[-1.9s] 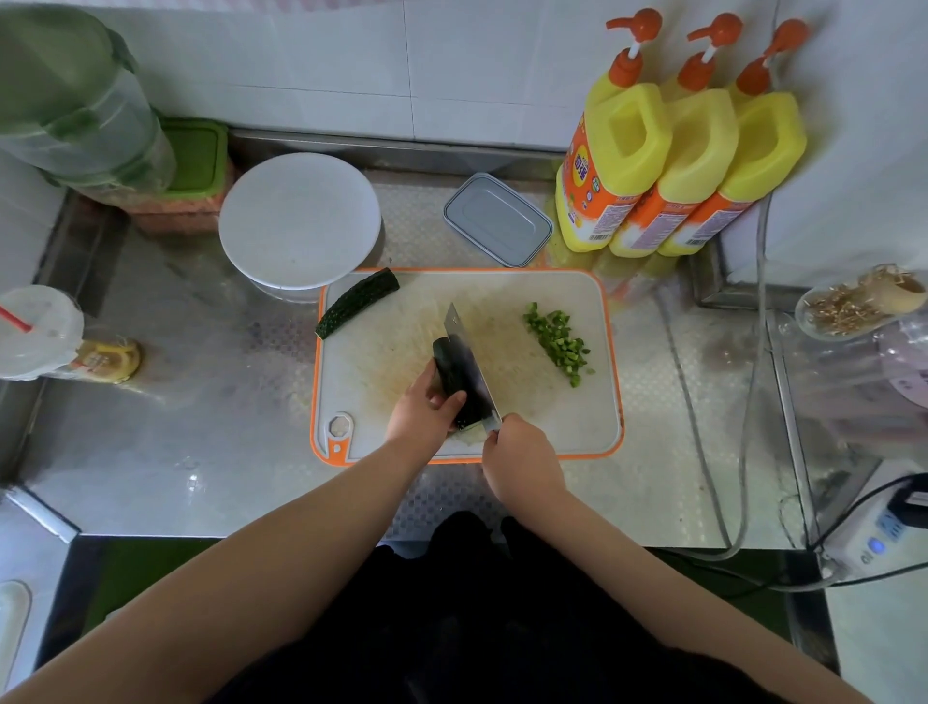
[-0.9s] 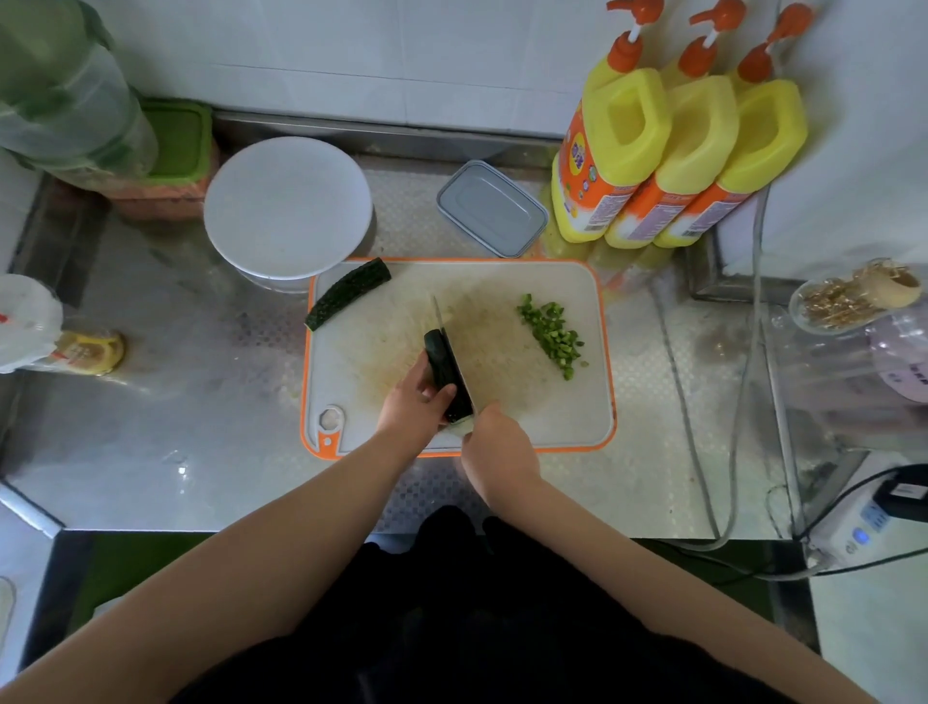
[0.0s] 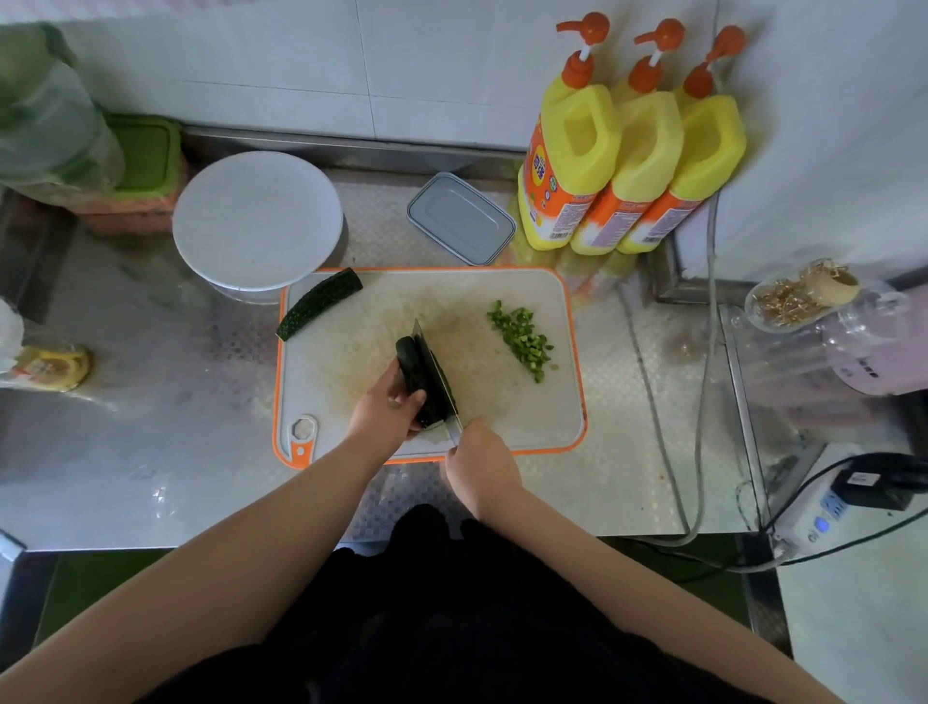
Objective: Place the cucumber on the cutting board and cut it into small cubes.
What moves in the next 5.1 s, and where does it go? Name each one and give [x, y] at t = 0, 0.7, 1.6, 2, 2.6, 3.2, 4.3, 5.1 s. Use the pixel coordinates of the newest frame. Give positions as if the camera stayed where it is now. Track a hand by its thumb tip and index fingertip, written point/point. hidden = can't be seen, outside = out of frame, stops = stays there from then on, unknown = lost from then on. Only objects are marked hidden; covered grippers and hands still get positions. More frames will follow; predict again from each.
steel cleaver: [438, 380] [438, 364] [423, 367] [422, 371] [425, 374] [419, 364] [431, 369] [430, 371]
right hand: [463, 441]/[466, 434] [459, 423]/[464, 433] [454, 432]/[456, 430] [456, 439]/[470, 414] [450, 439]/[457, 422] [449, 425]/[452, 413] [462, 430]/[467, 430] [461, 435]/[468, 437]

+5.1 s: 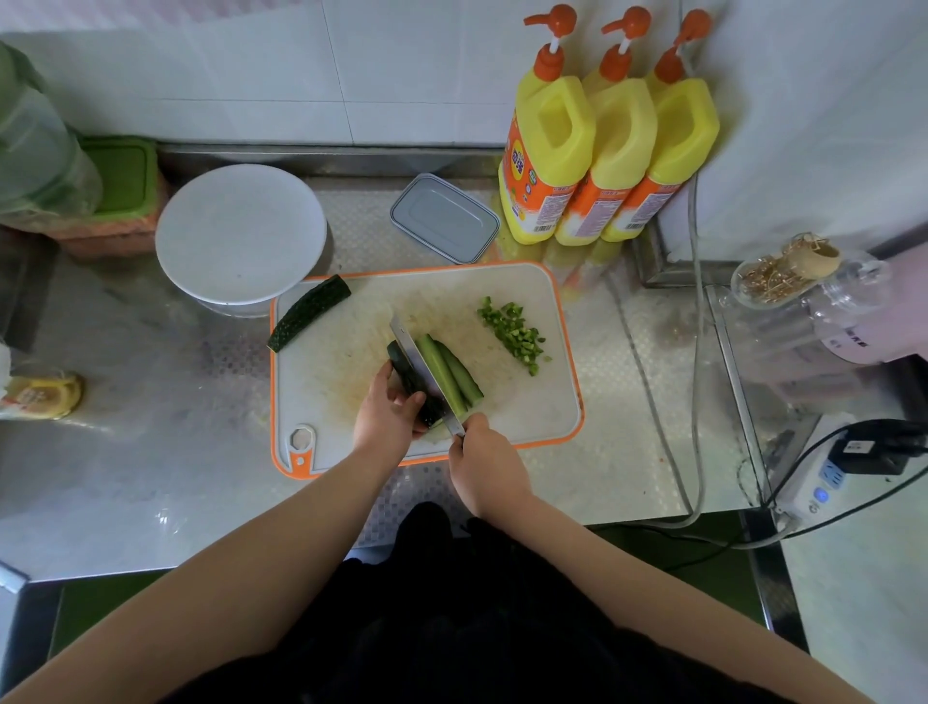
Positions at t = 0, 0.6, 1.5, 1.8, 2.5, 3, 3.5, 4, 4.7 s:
right hand: [459, 433]/[467, 434] [456, 434]/[461, 430] [458, 430]/[458, 420] [453, 423]/[453, 414] [455, 418]/[459, 422] [446, 431]/[446, 409] [445, 431]/[463, 430] [450, 422]/[459, 441] [458, 432]/[469, 447]

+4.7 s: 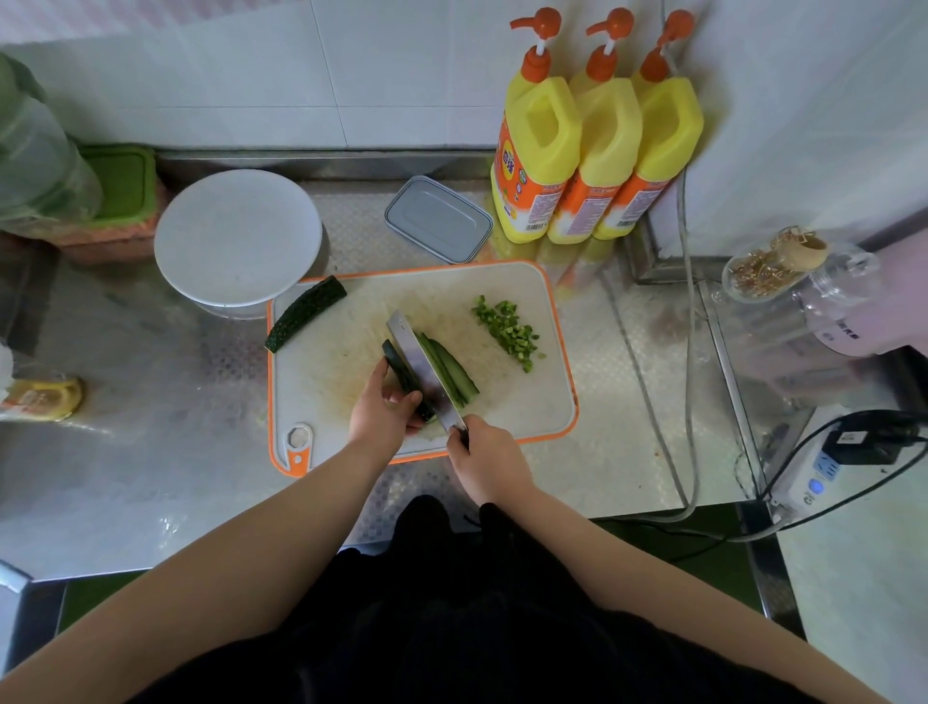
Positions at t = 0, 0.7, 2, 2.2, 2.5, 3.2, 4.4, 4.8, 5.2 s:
right hand: [453, 428]/[464, 442] [451, 424]/[459, 438] [453, 431]/[454, 428] [451, 429]/[449, 422] [453, 427]/[449, 423] [452, 425]/[454, 418] [454, 421]/[452, 419] [448, 421]/[445, 421] [449, 421]/[444, 423]

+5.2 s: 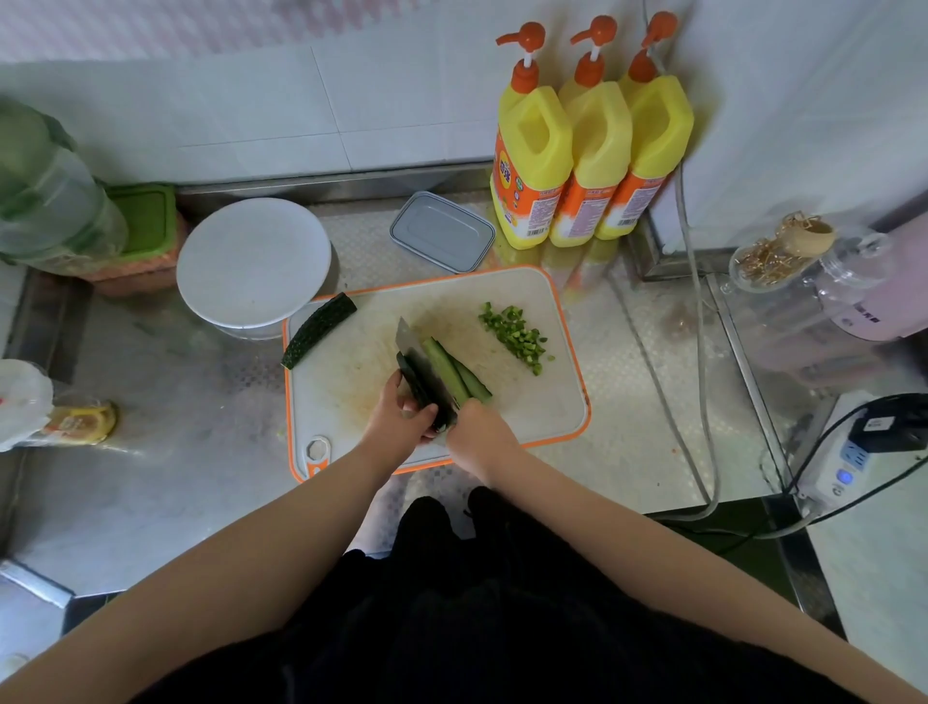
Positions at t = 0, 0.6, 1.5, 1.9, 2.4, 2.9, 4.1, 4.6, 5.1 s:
steel cleaver: [425, 372] [436, 369] [451, 361] [443, 375] [441, 375] [441, 375] [426, 368] [424, 370] [426, 375]
right hand: [461, 427]/[456, 429] [465, 427]/[471, 437] [472, 423]/[470, 412] [465, 429]/[475, 448] [465, 433]/[471, 448] [463, 432]/[470, 448] [451, 424]/[459, 438] [433, 416]/[451, 427] [434, 420]/[458, 433]

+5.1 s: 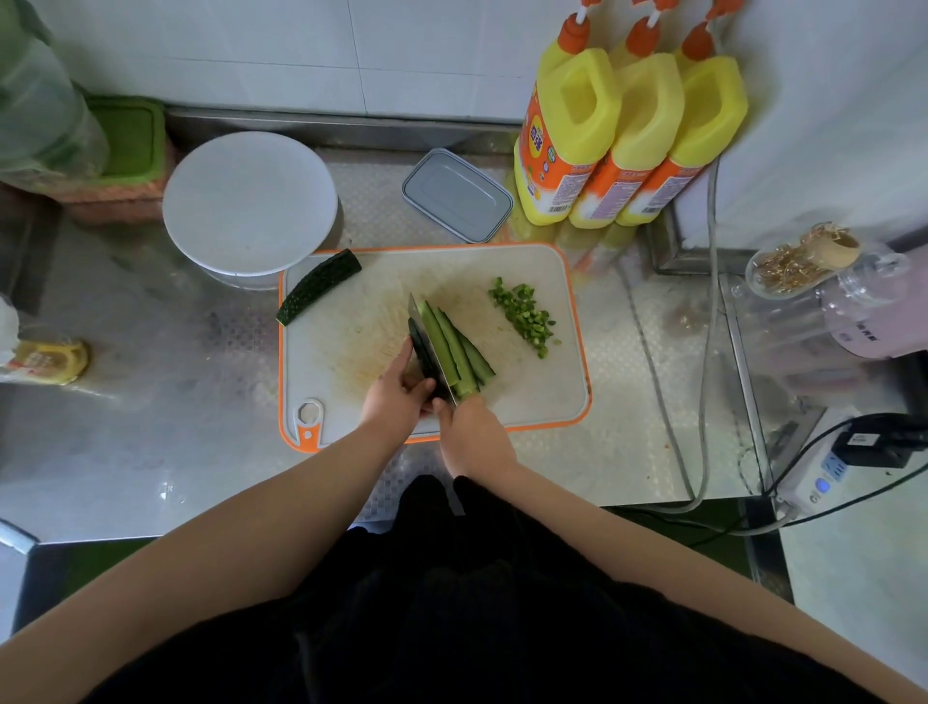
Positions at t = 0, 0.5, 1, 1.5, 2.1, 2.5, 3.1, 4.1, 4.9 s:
steel cleaver: [432, 348] [437, 354] [431, 346] [425, 345] [420, 344] [423, 329] [446, 350] [432, 352] [446, 351]
left hand: [427, 381]/[407, 336] [428, 380]/[406, 336] [436, 378]/[404, 335] [433, 373]/[414, 335] [427, 374]/[417, 333] [435, 376]/[416, 333] [438, 376]/[409, 335] [430, 380]/[412, 338] [433, 380]/[423, 353]
right hand: [437, 396]/[459, 410] [445, 399]/[465, 414] [435, 397]/[457, 408] [444, 391]/[446, 445] [439, 388]/[442, 442] [446, 377]/[437, 419] [466, 380]/[477, 430] [450, 410]/[455, 403] [467, 405]/[474, 417]

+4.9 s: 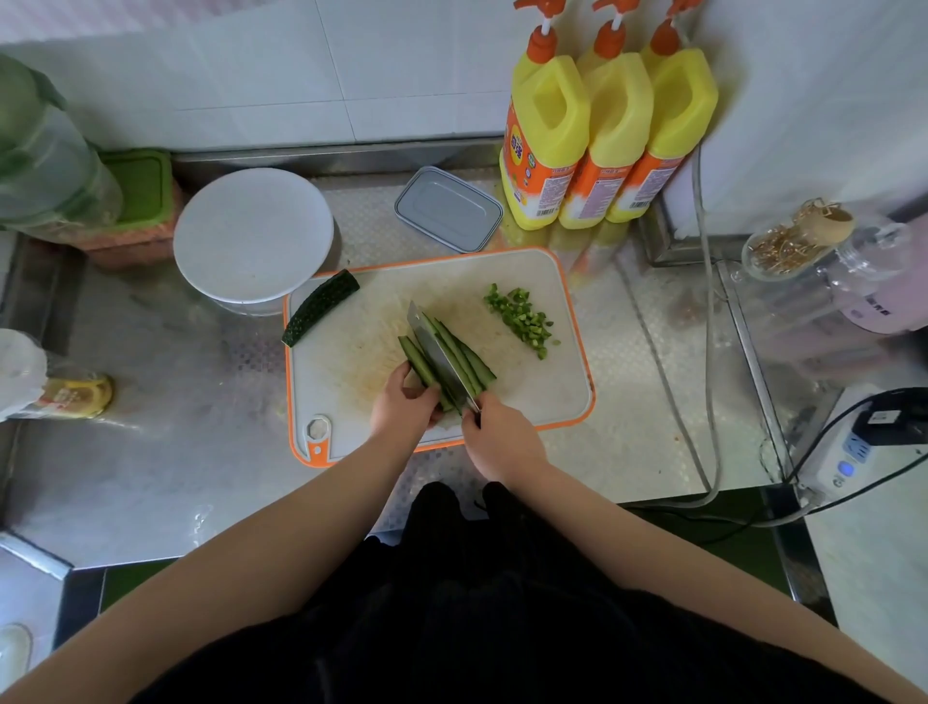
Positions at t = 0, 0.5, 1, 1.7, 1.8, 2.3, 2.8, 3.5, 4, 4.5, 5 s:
left hand: [434, 388]/[423, 363] [418, 385]/[408, 372] [434, 383]/[413, 356] [437, 397]/[409, 349] [435, 397]/[409, 349] [429, 398]/[412, 349] [430, 399]/[411, 349] [428, 400]/[410, 351] [431, 400]/[410, 351] [434, 401]/[421, 352] [432, 398]/[427, 349]

